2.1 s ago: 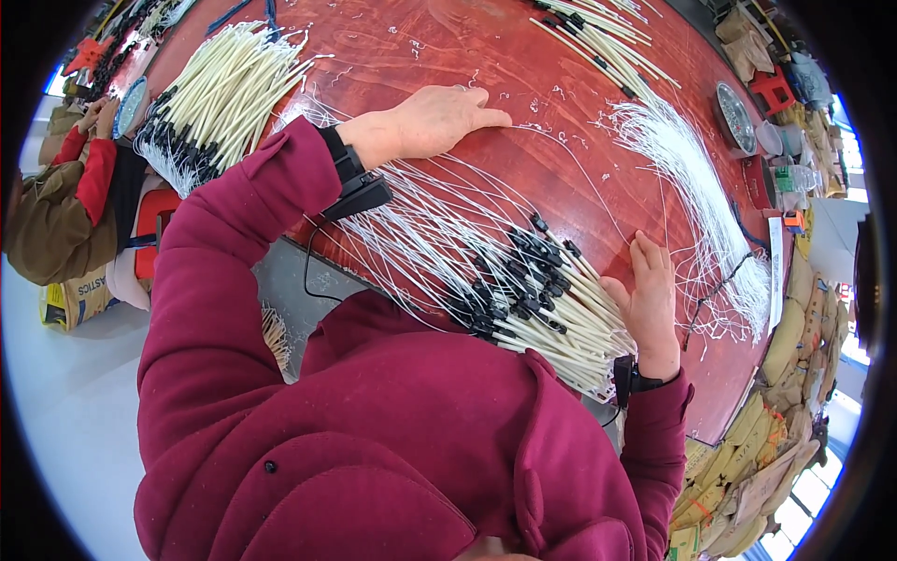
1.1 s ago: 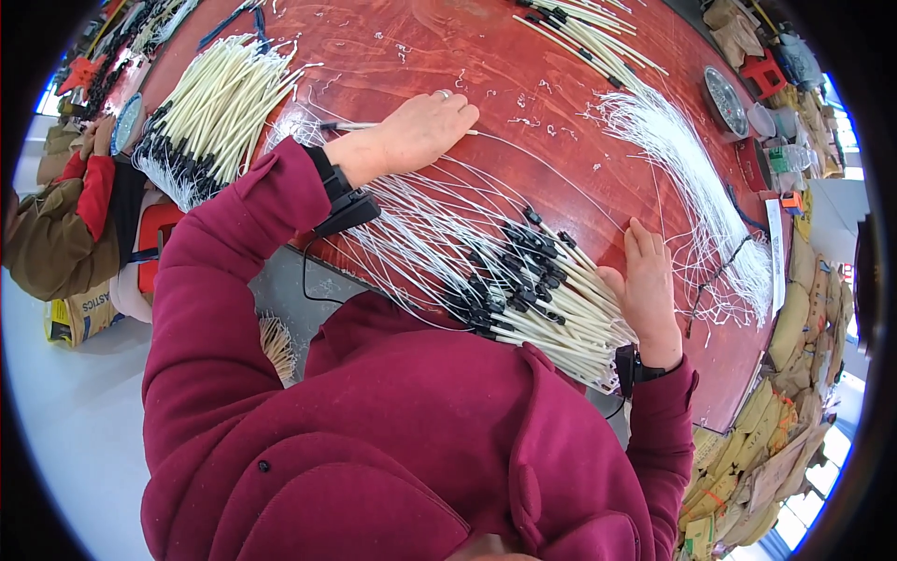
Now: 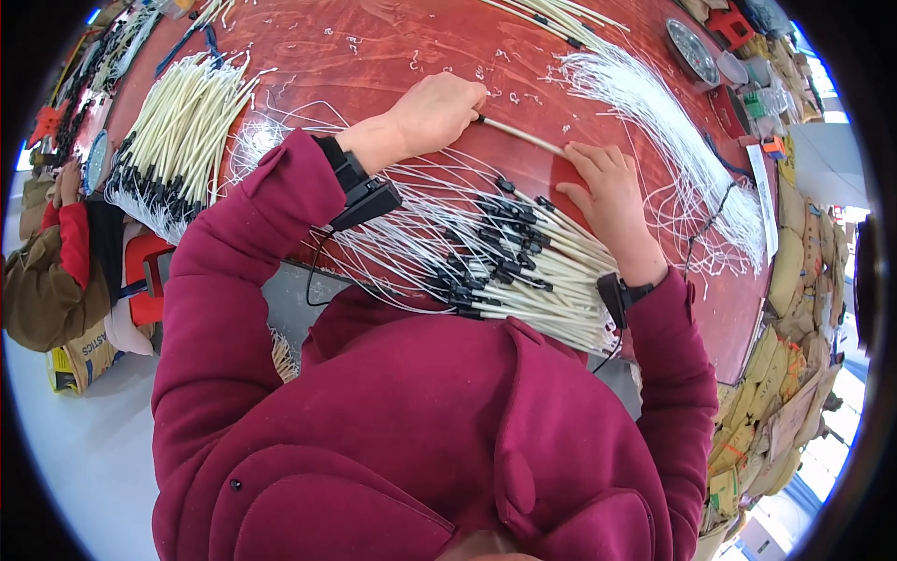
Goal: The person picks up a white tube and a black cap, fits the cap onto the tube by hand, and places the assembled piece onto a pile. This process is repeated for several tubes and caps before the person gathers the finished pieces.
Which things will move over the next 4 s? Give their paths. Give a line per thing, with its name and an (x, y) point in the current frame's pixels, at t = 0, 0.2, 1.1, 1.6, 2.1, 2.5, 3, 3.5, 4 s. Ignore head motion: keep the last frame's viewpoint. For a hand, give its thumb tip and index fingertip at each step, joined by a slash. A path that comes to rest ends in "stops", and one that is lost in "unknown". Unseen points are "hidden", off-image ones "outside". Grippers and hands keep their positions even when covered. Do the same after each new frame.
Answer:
cream tube with black cap: (521, 135) (534, 150) (574, 224) (574, 224) hidden hidden hidden hidden hidden
thin white string: hidden hidden hidden (628, 163) (603, 167) (608, 167) (604, 169) (594, 161) (545, 157)
left hand: (474, 115)/(466, 103) (501, 123)/(496, 116) (458, 76)/(451, 60) (620, 135)/(618, 131) (566, 139)/(572, 133) (576, 139)/(582, 134) (572, 138)/(577, 135) (545, 126)/(541, 120) (456, 91)/(446, 81)
right hand: (571, 183)/(575, 145) (577, 185)/(582, 174) (620, 244)/(628, 212) (617, 206)/(637, 184) (600, 208)/(614, 192) (602, 207)/(614, 191) (597, 206)/(612, 190) (610, 210)/(623, 186) (610, 218)/(624, 186)

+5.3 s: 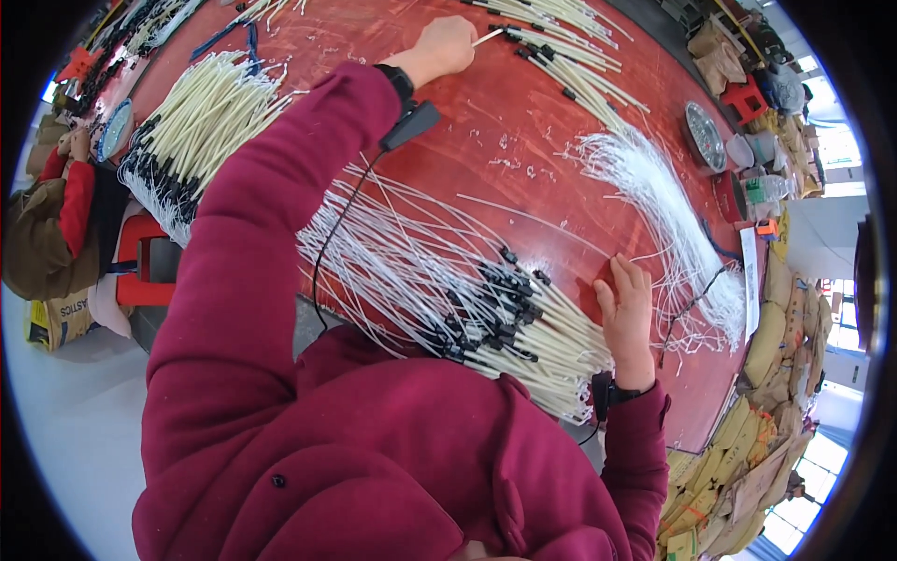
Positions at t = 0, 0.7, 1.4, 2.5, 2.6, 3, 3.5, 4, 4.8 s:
cream tube with black cap: (451, 50) (375, 165) (397, 162) (542, 223) (555, 242) (571, 300) (571, 300) (571, 300) hidden
thin white string: (549, 224) (545, 219) (550, 224) (497, 173) (495, 166) (407, 173) hidden hidden hidden
thin white string: hidden hidden hidden hidden hidden hidden hidden (640, 230) (554, 220)
left hand: (466, 50)/(463, 47) (414, 175)/(416, 169) (438, 175)/(437, 170) (487, 144)/(483, 143) (470, 108)/(468, 107) (210, 87)/(208, 78) (578, 205)/(571, 182) (588, 208)/(589, 200) (464, 189)/(464, 179)
right hand: (604, 283)/(617, 261) (597, 285)/(614, 264) (593, 288)/(609, 266) (600, 263)/(603, 260) (612, 277)/(616, 273) (620, 351)/(627, 343) (605, 335)/(619, 306) (609, 324)/(623, 294) (589, 276)/(612, 238)

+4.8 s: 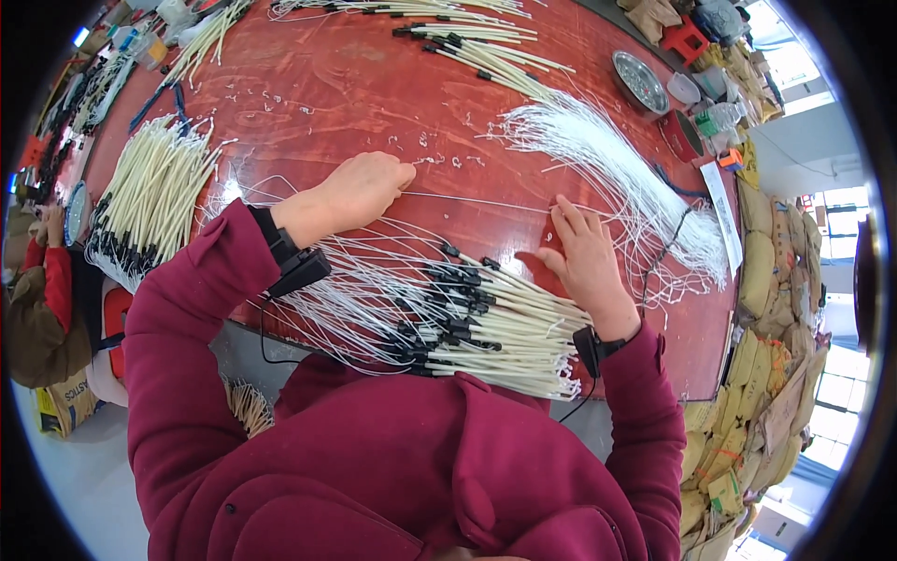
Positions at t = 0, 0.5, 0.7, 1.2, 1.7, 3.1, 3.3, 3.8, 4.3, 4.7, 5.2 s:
cream tube with black cap: hidden hidden hidden hidden hidden hidden (461, 72) (432, 66) (301, 186) (307, 188) (314, 184)
cream tube with black cap: hidden hidden hidden (496, 117) (488, 139) stops
thin white string: (493, 203) (496, 207) (507, 216) (492, 205) (489, 209) (490, 200) (491, 202) (485, 195) stops
small bunch of capped cream tubes: (485, 50) (479, 46) (483, 50) (436, 72) (429, 91) stops
left hand: (397, 196)/(395, 186) (527, 72)/(505, 34) (535, 69)/(509, 30) (471, 90)/(463, 55) (480, 39)/(454, 17) (486, 66)/(485, 64) (486, 72)/(487, 71) (455, 67)/(450, 66) (345, 183)/(338, 178) (350, 186)/(344, 180) (357, 181)/(351, 175)
right hand: (545, 251)/(560, 206) (535, 263)/(554, 213) (534, 268)/(557, 218) (530, 263)/(557, 214) (528, 268)/(556, 216) (525, 254)/(558, 213) stops

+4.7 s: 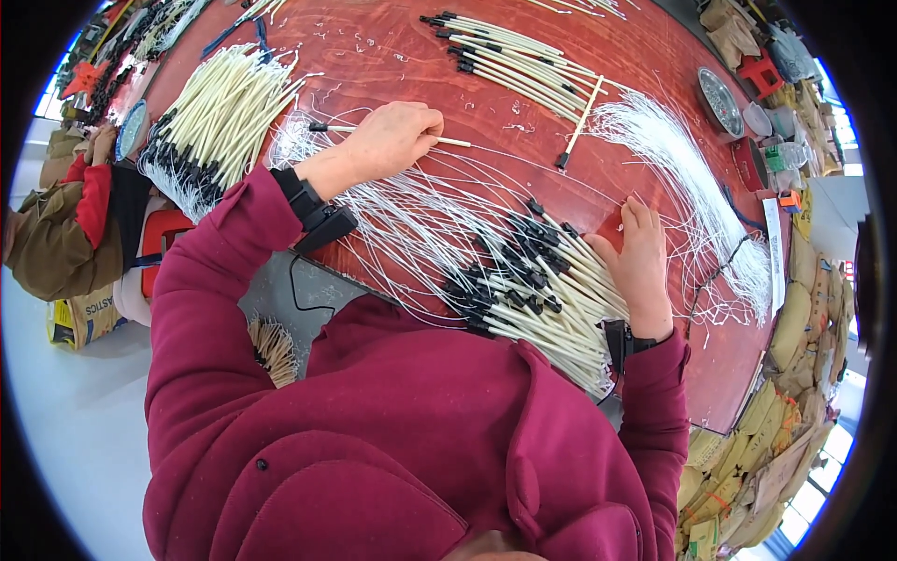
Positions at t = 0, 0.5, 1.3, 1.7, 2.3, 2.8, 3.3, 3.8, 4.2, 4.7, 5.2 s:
cream tube with black cap: (390, 132) (398, 130) (396, 137) (413, 126) (480, 127) (513, 152) (559, 163) (547, 158) (552, 169) (536, 158) (559, 157)
thin white string: (561, 173) (563, 171) (562, 168) (561, 167) (591, 189) (600, 192) hidden hidden hidden hidden hidden
left hand: (434, 138)/(429, 131) (442, 135)/(436, 128) (441, 138)/(435, 132) (452, 134)/(453, 129) (512, 149)/(508, 147) (558, 184)/(553, 178) (593, 179)/(589, 175) (591, 177)/(578, 161) (558, 154)/(545, 147) (499, 127)/(478, 109) (516, 114)/(515, 114)

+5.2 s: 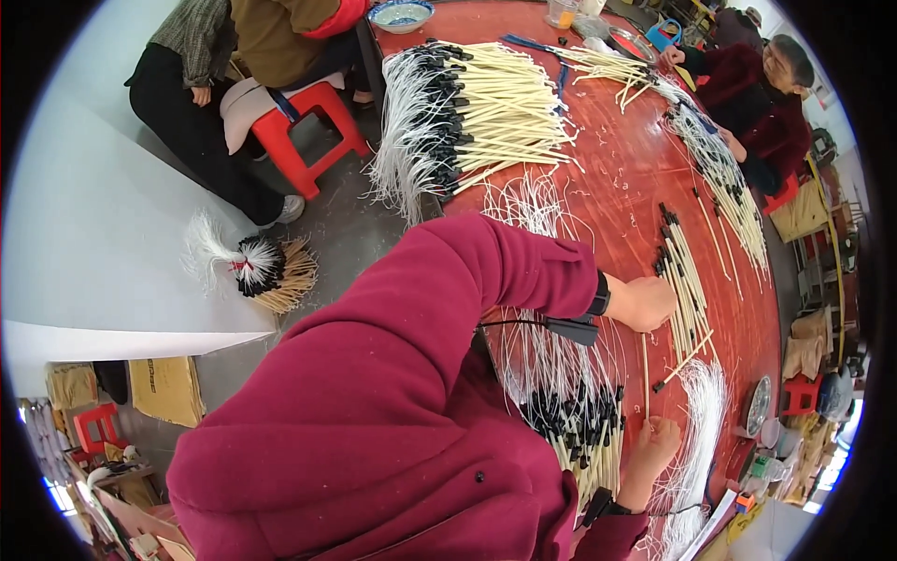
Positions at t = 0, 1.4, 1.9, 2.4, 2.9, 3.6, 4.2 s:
cream tube with black cap: (684, 362) (684, 362) (684, 362) (684, 362) (676, 361) (631, 274) (617, 283)
thin white string: hidden (663, 448) (640, 418) (640, 402) (635, 409) (635, 394) (634, 393)
left hand: (651, 320)/(650, 319) (652, 418)/(653, 412) (621, 354)/(628, 355) (631, 340)/(634, 331) (699, 349)/(702, 336) (632, 300)/(638, 298) (615, 309)/(623, 307)
right hand: (646, 426)/(652, 423) (607, 492)/(635, 480) (629, 460)/(660, 447) (620, 458)/(651, 449) stops

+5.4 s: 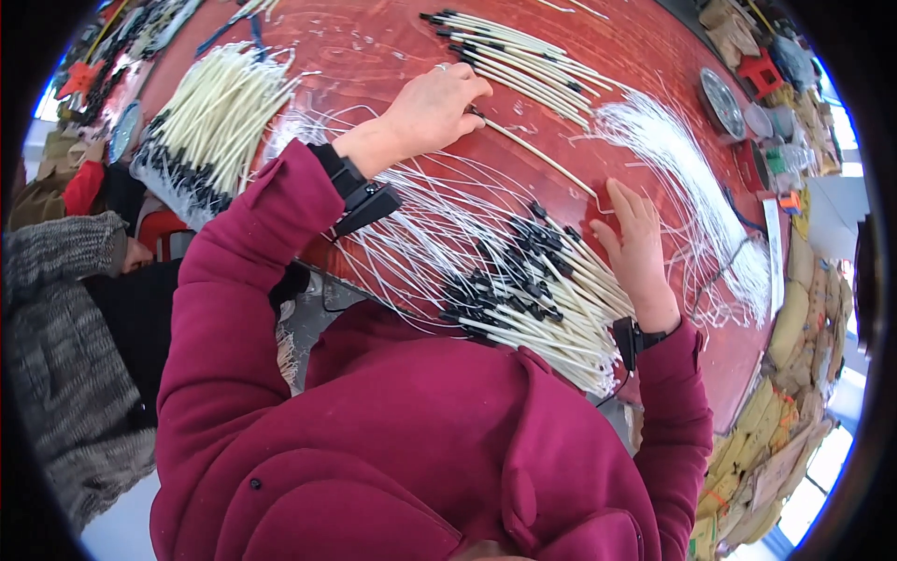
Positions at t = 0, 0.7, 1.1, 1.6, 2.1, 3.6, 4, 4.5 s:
cream tube with black cap: (533, 149) (528, 158) (530, 161) (534, 165) (543, 178) hidden hidden hidden
thin white string: (601, 206) (599, 204) (606, 202) (608, 201) (472, 118) hidden hidden hidden
thin white string: hidden hidden hidden hidden hidden (591, 197) (569, 187) (569, 187)
left hand: (485, 119)/(487, 96) (538, 163)/(537, 164) (542, 167)/(541, 170) (507, 135)/(510, 101) (439, 81)/(435, 73) (502, 141)/(503, 136) (488, 148)/(484, 136) (557, 108)/(557, 103)
right hand: (600, 224)/(611, 180) (587, 262)/(604, 209) (592, 252)/(615, 203) (610, 231)/(621, 190) (604, 216)/(606, 212) (629, 246)/(648, 213) (601, 264)/(628, 224) (605, 265)/(627, 229)

